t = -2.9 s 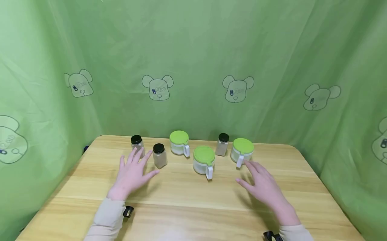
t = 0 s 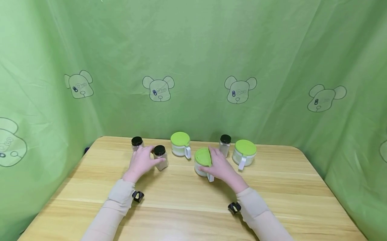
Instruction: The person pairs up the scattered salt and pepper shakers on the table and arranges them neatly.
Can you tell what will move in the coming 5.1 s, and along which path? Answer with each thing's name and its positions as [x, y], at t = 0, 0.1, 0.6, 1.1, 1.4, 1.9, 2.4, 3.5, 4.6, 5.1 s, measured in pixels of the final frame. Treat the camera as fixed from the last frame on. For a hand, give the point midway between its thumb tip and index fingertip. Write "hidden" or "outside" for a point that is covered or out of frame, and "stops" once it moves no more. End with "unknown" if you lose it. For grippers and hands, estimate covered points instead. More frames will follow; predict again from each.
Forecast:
glass spice shaker with black lid: [160, 157] [160, 157] [160, 158] [161, 158] [162, 159] [165, 160] [171, 162] [188, 170] [213, 176] [223, 176]
green-lidded seasoning pot with handle: [205, 162] [205, 162] [205, 162] [205, 163] [208, 164] [212, 166] [218, 168] [230, 173] [250, 180] [259, 182]
left hand: [170, 152] [170, 152] [170, 152] [171, 152] [172, 153] [176, 154] [182, 156] [199, 165] [224, 171] [234, 172]
right hand: [214, 156] [214, 156] [213, 156] [215, 157] [217, 158] [221, 159] [226, 162] [238, 166] [259, 173] [268, 174]

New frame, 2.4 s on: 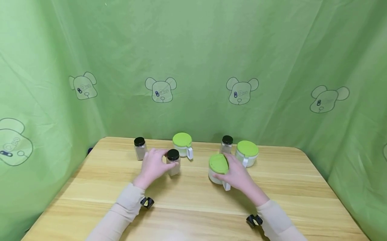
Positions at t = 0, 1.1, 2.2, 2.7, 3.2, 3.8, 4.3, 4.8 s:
glass spice shaker with black lid: [174, 162] [189, 170] [215, 176] [225, 177] [236, 180] [247, 184] [255, 185] [264, 187]
green-lidded seasoning pot with handle: [220, 169] [232, 174] [252, 180] [261, 182] [270, 186] [279, 187] [286, 188] [291, 187]
left hand: [184, 157] [201, 166] [226, 172] [236, 173] [247, 176] [259, 180] [267, 180] [276, 182]
right hand: [228, 162] [239, 167] [261, 174] [270, 175] [279, 177] [288, 178] [295, 180] [301, 178]

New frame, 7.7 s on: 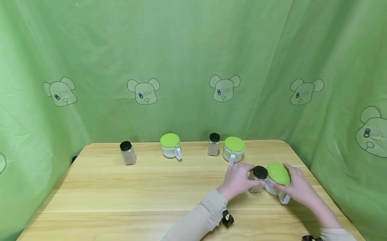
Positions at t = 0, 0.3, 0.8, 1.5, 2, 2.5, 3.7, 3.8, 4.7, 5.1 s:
left hand: [269, 176] [268, 175] [261, 167] [240, 162] [229, 159] [223, 156] [220, 140] [221, 140] stops
right hand: [286, 172] [287, 171] [287, 165] [274, 154] [263, 147] [249, 143] [241, 138] [241, 138] [244, 144] [244, 144]

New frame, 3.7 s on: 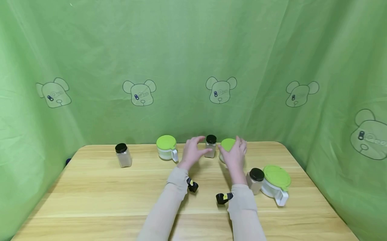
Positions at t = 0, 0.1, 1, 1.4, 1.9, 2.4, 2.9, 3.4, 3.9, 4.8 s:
glass spice shaker with black lid: [210, 146] [210, 146] [210, 146] [210, 146] [211, 146] [210, 146] [208, 146] [204, 147] [203, 150] [200, 156]
green-lidded seasoning pot with handle: [229, 151] [229, 151] [230, 150] [230, 150] [230, 150] [230, 151] [229, 150] [227, 150] [224, 150] [221, 154]
left hand: [217, 142] [217, 141] [220, 141] [220, 142] [220, 142] [220, 142] [218, 142] [214, 143] [213, 145] [211, 152]
right hand: [238, 140] [238, 140] [241, 145] [241, 146] [240, 146] [240, 146] [240, 146] [237, 145] [234, 145] [230, 150]

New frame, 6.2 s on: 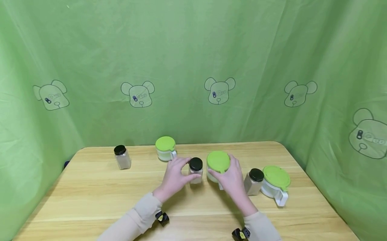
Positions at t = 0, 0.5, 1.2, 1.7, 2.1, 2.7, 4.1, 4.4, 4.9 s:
glass spice shaker with black lid: [195, 171] [197, 175] [199, 180] stops
green-lidded seasoning pot with handle: [218, 166] [218, 170] [217, 174] [217, 175] [219, 177] stops
left hand: [205, 166] [207, 171] stops
right hand: [228, 161] [228, 165] [227, 168] [228, 169] [230, 170] [230, 173] stops

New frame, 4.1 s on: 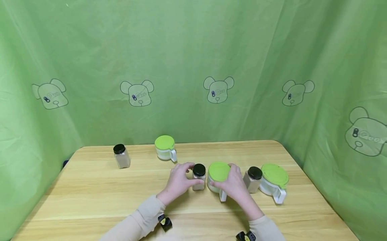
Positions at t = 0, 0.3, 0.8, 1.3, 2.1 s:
left hand: [209, 172] [209, 172] [208, 171] [201, 163] [188, 163]
right hand: [230, 172] [229, 172] [230, 172] [229, 166] [220, 159]

